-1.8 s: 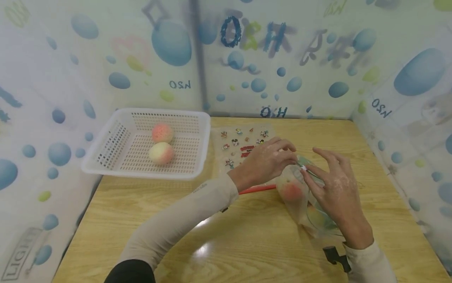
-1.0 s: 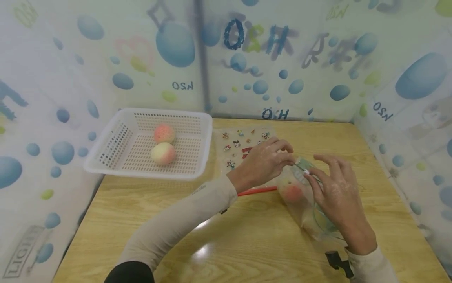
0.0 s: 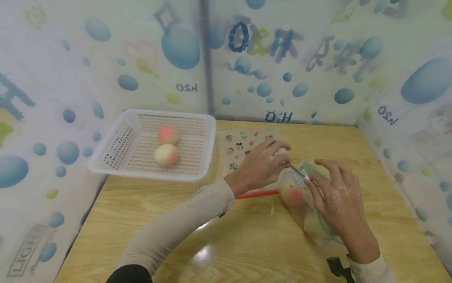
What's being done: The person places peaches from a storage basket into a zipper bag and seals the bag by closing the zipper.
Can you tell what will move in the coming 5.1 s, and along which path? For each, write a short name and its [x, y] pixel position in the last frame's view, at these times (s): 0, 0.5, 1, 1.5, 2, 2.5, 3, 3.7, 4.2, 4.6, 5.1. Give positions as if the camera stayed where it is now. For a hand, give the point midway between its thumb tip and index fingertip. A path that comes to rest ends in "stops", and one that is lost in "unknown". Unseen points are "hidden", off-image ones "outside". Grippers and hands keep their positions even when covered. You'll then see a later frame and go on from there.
left hand: [287, 164] [296, 175] [295, 174] [295, 172] [293, 171] [294, 170] [293, 167] [290, 165] [287, 164] [283, 162] [280, 161]
right hand: [305, 179] [303, 180] [306, 182] [311, 184] [313, 187] [315, 187] [319, 188] [322, 191] [326, 195] [328, 195] [332, 197]

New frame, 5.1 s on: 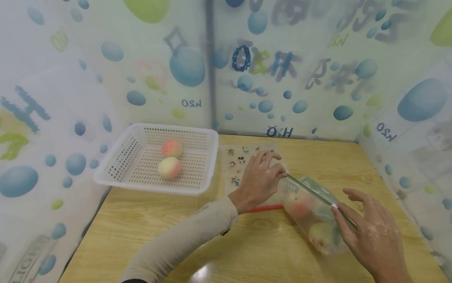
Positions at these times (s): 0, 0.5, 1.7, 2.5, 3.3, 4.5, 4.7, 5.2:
green zipper bag of peaches: [315, 215] [317, 214] [316, 211] [306, 211] [295, 224] [318, 208] [322, 205] [328, 191]
left hand: [280, 174] [279, 171] [266, 170] [247, 182] [232, 204] [235, 202] [235, 202] [234, 206]
right hand: [332, 210] [341, 212] [353, 215] [325, 247] [288, 215] [313, 208] [317, 204] [325, 189]

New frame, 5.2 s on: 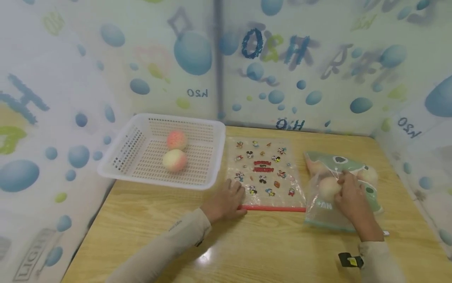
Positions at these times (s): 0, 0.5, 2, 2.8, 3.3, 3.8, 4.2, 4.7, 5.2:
green zipper bag of peaches: [342, 192] [342, 177] [342, 178] [346, 179] stops
left hand: [241, 203] [241, 201] [237, 203] [236, 203] [238, 200] [242, 190] [244, 189] [238, 182] [241, 181]
right hand: [338, 189] [335, 174] [332, 183] [336, 199] [285, 207] [281, 197] [288, 188] [296, 188] [291, 183]

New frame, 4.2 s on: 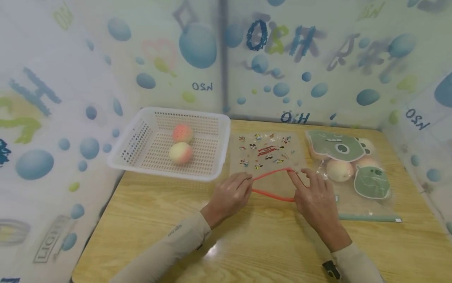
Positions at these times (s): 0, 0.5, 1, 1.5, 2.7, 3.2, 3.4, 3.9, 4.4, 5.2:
pale yellow peach with pink blush: [181, 153] [181, 153] [181, 153] [181, 153] [181, 152] [185, 152] [189, 153] [203, 158] [212, 159] [243, 177]
left hand: [248, 182] [243, 175] [245, 173] [206, 157] [180, 151] [185, 151] [191, 153] [203, 159] [211, 160] [241, 180]
right hand: [291, 180] [300, 181] [294, 175] [291, 175] [292, 175] [289, 172] [290, 172] [289, 174] [287, 172] [283, 173]

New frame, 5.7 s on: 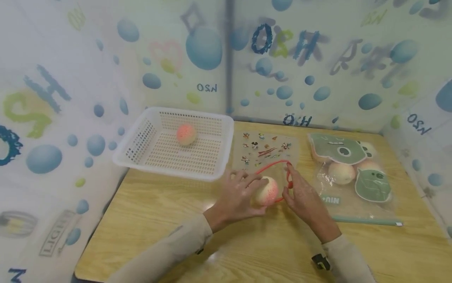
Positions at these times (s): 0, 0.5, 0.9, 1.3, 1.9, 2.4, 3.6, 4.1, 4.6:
pale yellow peach with pink blush: [265, 191] [267, 192] [265, 164] [270, 167] [269, 171] stops
pink peach: [186, 135] [186, 135] [186, 135] [186, 135] [186, 135] [186, 135] [186, 135] [190, 135] [192, 144]
left hand: [263, 194] [266, 194] [259, 190] [243, 182] [216, 157] [204, 148] [192, 142] stops
right hand: [283, 176] [284, 177] [288, 173] [289, 170] [287, 171] [287, 173] stops

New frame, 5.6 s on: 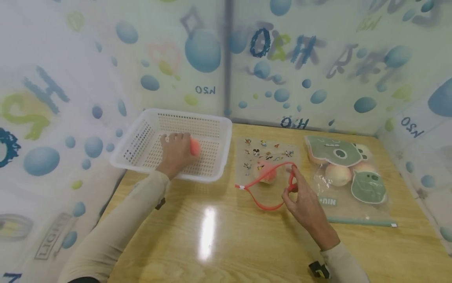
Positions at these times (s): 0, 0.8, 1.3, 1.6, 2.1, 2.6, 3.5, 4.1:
pink peach: [191, 147] [201, 146] [215, 151] [223, 156] [236, 166] [256, 184] [265, 195] [269, 190]
left hand: [189, 149] [199, 146] [212, 151] [219, 156] [231, 167] [249, 187] [263, 200] [260, 197]

